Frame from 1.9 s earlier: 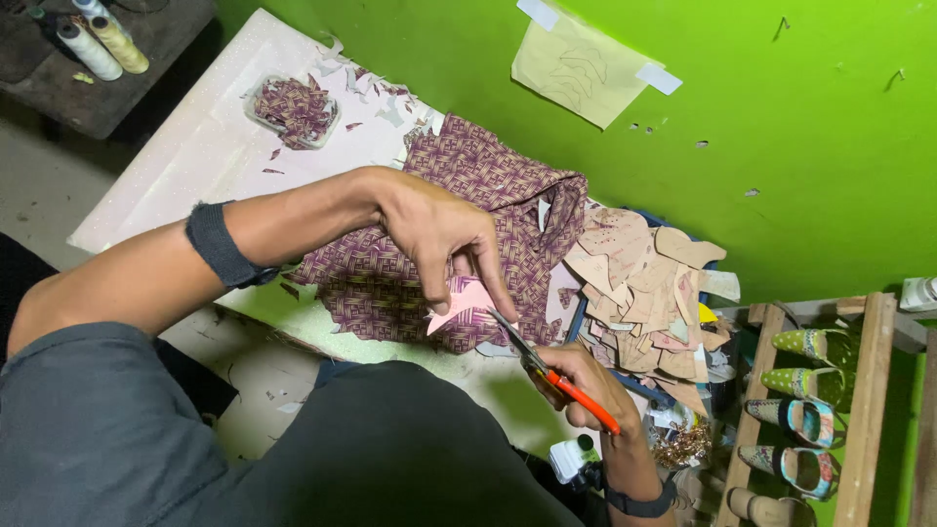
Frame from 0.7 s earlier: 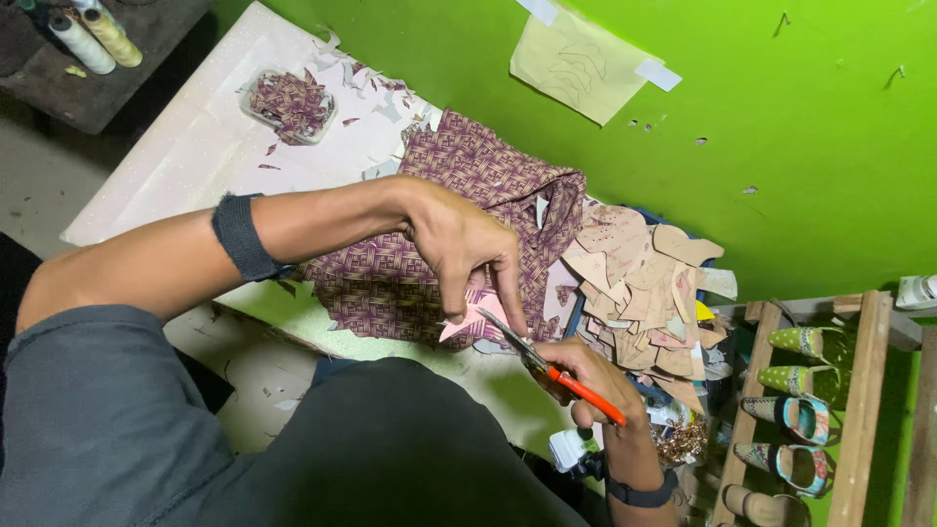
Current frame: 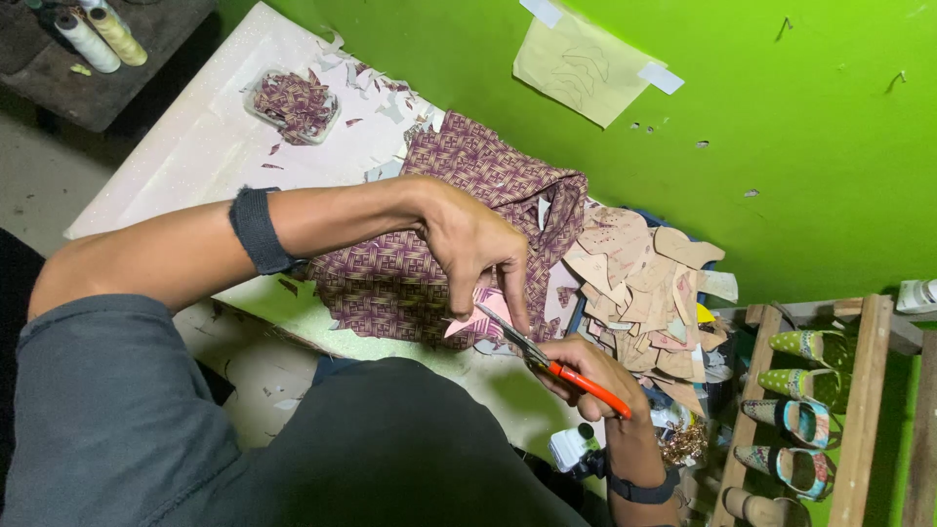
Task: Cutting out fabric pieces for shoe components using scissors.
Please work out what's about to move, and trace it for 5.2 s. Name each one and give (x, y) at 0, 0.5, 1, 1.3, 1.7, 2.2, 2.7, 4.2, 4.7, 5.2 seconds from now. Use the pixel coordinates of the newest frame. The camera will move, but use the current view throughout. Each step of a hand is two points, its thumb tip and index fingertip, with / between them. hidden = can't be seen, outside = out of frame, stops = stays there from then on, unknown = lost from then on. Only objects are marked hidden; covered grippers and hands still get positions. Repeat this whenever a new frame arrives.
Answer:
scissors with orange and yellow handles: (546, 363) (546, 359) (547, 359) (548, 354) (580, 325) (586, 267) (581, 264) (605, 275) (570, 297) (532, 307)
small pink-backed patterned fabric piece: (482, 315) (483, 311) (487, 310) (492, 305) (491, 215) (526, 249) (537, 250) (518, 266) (475, 219) (486, 219)
left hand: (453, 311)/(526, 336) (455, 309)/(522, 331) (456, 331)/(525, 332) (461, 325)/(528, 326) (495, 248)/(533, 186) (519, 266)/(547, 225) (534, 273)/(544, 185) (511, 270)/(516, 260) (474, 217)/(474, 210) (483, 214)/(485, 205)
right hand: (595, 410)/(559, 386) (589, 407)/(556, 379) (601, 408)/(549, 378) (587, 406)/(560, 372) (603, 389)/(557, 350) (525, 269)/(554, 265) (528, 263)/(556, 259) (534, 275)/(563, 277) (555, 314)/(557, 308) (555, 334)/(520, 341)

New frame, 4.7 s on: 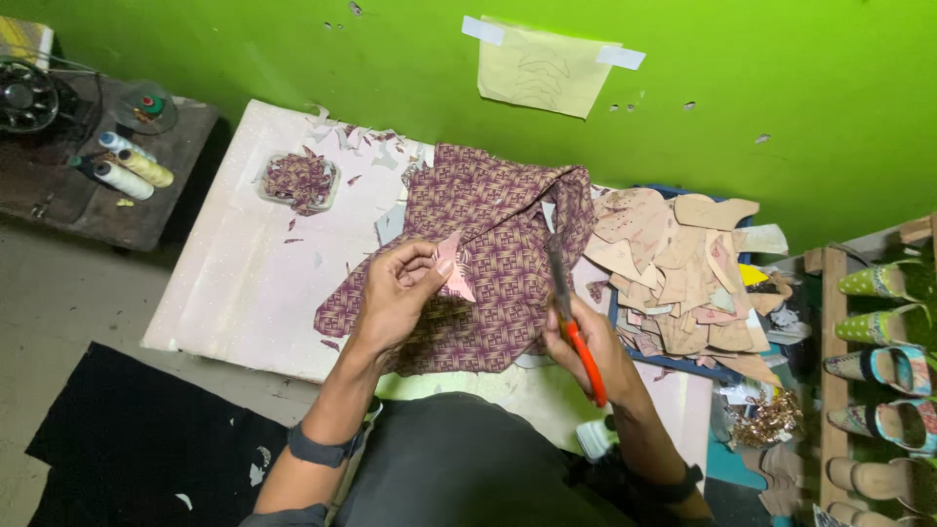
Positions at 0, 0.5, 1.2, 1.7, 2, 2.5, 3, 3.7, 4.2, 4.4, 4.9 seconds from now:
scissors with orange and yellow handles: (567, 316) (527, 339) (520, 329) (519, 327) (521, 332) (515, 322) (591, 278) (584, 287) (578, 296) (547, 327) (533, 324)
small pink-backed patterned fabric piece: (452, 268) (461, 266) (473, 273) (485, 284) (486, 286) (489, 279) (498, 281) (501, 290) (495, 297) (499, 313) (500, 317)
left hand: (450, 267)/(449, 259) (456, 263)/(457, 253) (469, 273)/(458, 263) (478, 282)/(472, 273) (480, 284)/(474, 274) (482, 279)/(475, 269) (490, 286)/(477, 283) (488, 284)/(478, 261) (485, 284)/(477, 262) (490, 298)/(487, 270) (494, 302)/(494, 275)
right hand: (553, 339)/(559, 329) (547, 368)/(530, 372) (509, 354)/(518, 351) (519, 363)/(515, 347) (524, 376)/(519, 352) (530, 371)/(514, 358) (522, 297)/(543, 288) (523, 299)/(548, 295) (555, 317)/(562, 310) (544, 359)/(535, 337) (549, 365)/(520, 353)

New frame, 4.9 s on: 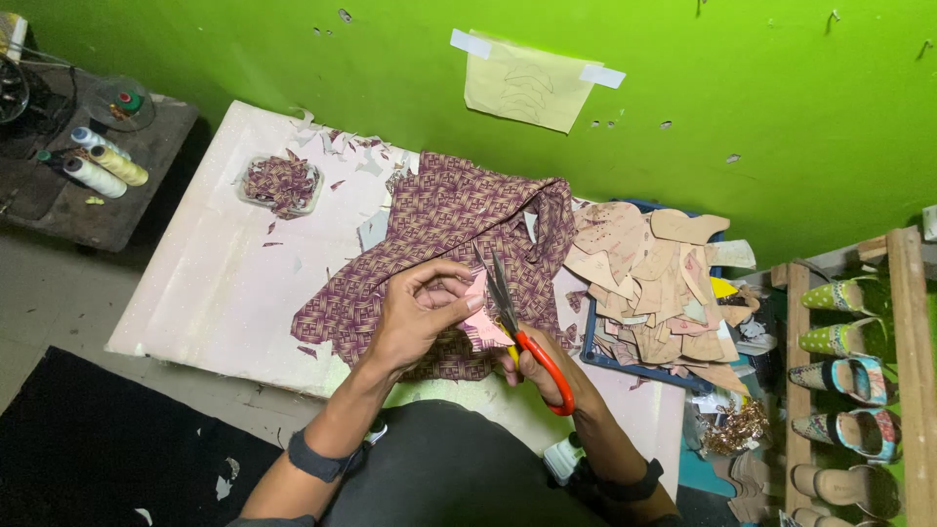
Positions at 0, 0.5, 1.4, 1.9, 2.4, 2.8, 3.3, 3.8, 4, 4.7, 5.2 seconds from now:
scissors with orange and yellow handles: (512, 325) (513, 325) (521, 333) (537, 308) (554, 296) (542, 336) (513, 340) (512, 343) (511, 341) (543, 320) (561, 290)
small pink-backed patterned fabric piece: (480, 316) (480, 319) (462, 331) (460, 337) (465, 296) (454, 280) (456, 282) (456, 280) (457, 280) (468, 300) (492, 293)
left hand: (475, 302)/(475, 276) (479, 307)/(477, 285) (468, 317)/(475, 299) (467, 336)/(481, 319) (484, 304)/(476, 263) (468, 289)/(456, 242) (472, 291)/(457, 244) (472, 287)/(454, 245) (473, 290)/(456, 245) (483, 312)/(466, 254) (493, 323)/(483, 265)
right hand: (526, 363)/(499, 354) (526, 363)/(498, 350) (537, 371)/(525, 362) (498, 326)/(522, 316) (504, 311)/(528, 305) (525, 368)/(533, 357) (518, 385)/(506, 367) (501, 383)/(509, 366) (515, 386)/(512, 370) (508, 344)/(531, 337) (509, 305)/(532, 302)

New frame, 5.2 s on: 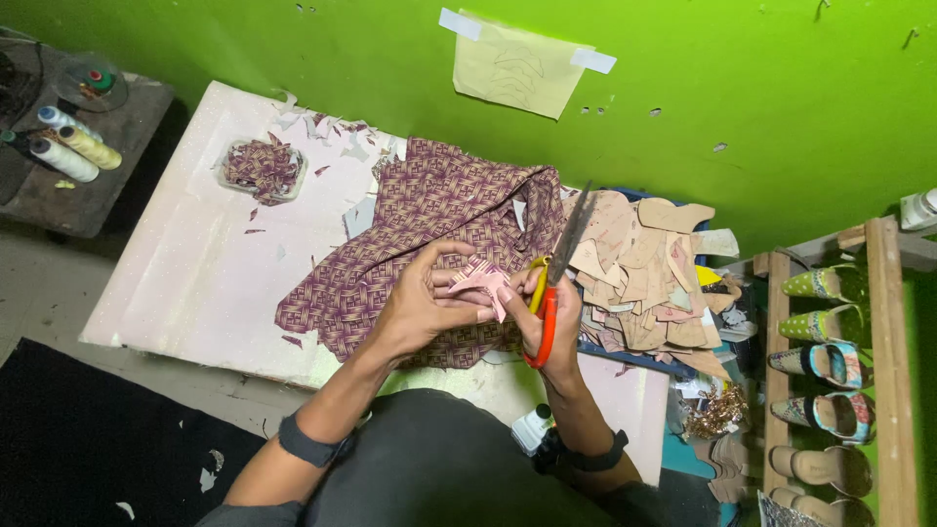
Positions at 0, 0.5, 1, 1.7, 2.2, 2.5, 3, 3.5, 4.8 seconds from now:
scissors with orange and yellow handles: (553, 278) (555, 280) (512, 329) (510, 325) (511, 321) (512, 320) (558, 295) (514, 319) (515, 325)
small pink-backed patterned fabric piece: (485, 281) (489, 274) (477, 270) (475, 272) (485, 277) (480, 269) (495, 297) (471, 272) (486, 285)
left hand: (485, 311)/(475, 253) (490, 279)/(486, 263) (479, 266)/(474, 254) (478, 271)/(474, 262) (489, 277)/(486, 269) (476, 267)/(471, 254) (500, 296)/(495, 277) (477, 266)/(471, 258) (490, 280)/(482, 272)
right hand: (501, 293)/(524, 290) (504, 287)/(529, 285) (509, 358)/(502, 347) (512, 355)/(510, 356) (513, 351)/(497, 348) (505, 343)/(504, 351) (507, 303)/(531, 302) (514, 352)/(497, 339) (531, 368)/(507, 353)

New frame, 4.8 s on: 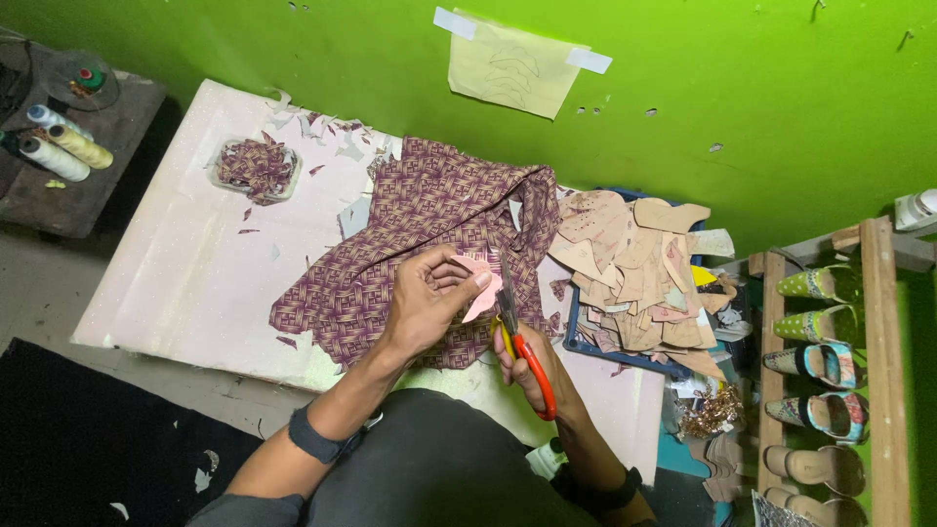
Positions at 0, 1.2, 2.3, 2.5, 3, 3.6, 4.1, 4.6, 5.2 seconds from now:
scissors with orange and yellow handles: (511, 326) (513, 333) (511, 331) (509, 332) (528, 322) (552, 297) (509, 337) stops
small pink-backed patterned fabric piece: (482, 285) (484, 303) (484, 306) (483, 307) (479, 308) (492, 316) (476, 299) (473, 304) (473, 308)
left hand: (486, 281)/(478, 273) (490, 303)/(477, 283) (488, 306)/(480, 291) (489, 307)/(479, 294) (482, 308)/(472, 291) (496, 315)/(494, 302) (480, 288)/(478, 281) (477, 292)/(475, 285) (480, 293)/(476, 289)
right hand: (526, 370)/(503, 354) (521, 389)/(511, 360) (520, 386)/(497, 353) (516, 386)/(497, 357) (510, 365)/(517, 356) (505, 312)/(527, 307) (511, 371)/(501, 364) (508, 378)/(509, 362) (506, 385)/(511, 364)

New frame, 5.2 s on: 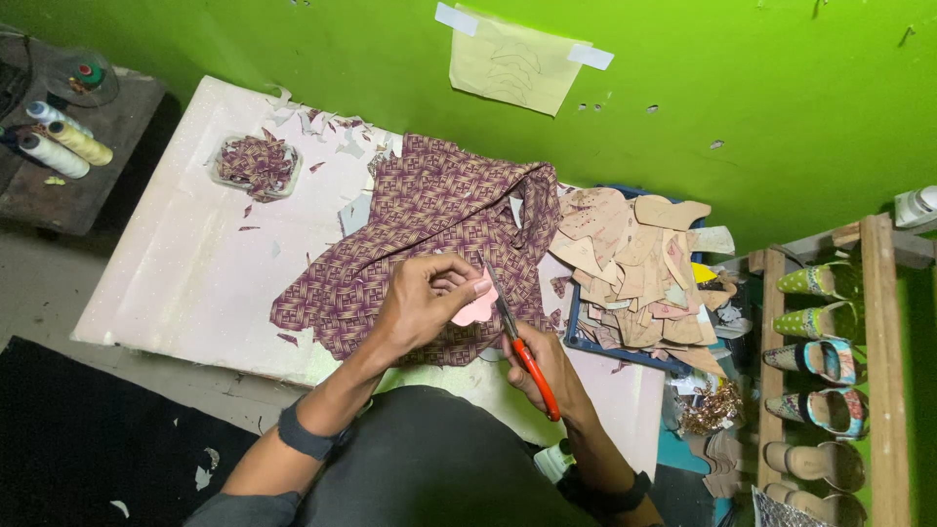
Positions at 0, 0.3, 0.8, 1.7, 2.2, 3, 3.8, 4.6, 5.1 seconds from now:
scissors with orange and yellow handles: (511, 331) (513, 323) (526, 327) (463, 387) (462, 369) stops
small pink-backed patterned fabric piece: (476, 300) (485, 297) (475, 302) (425, 356) (365, 435) (78, 445) (148, 206) (189, 111) hidden
left hand: (482, 285)/(478, 282) (487, 285)/(487, 276) (479, 288)/(477, 282) (432, 355)/(424, 351) (369, 431)/(368, 422) (54, 459)/(54, 426) (119, 203)/(129, 205) (165, 109)/(164, 106) (201, 165)/(209, 170)
right hand: (508, 376)/(513, 357) (509, 362)/(511, 355) (507, 344)/(529, 347) (491, 386)/(487, 374) (376, 428)/(382, 415) (93, 425)/(100, 418) (167, 198)/(178, 200) (205, 124)/(226, 124) (214, 134)/(230, 145)

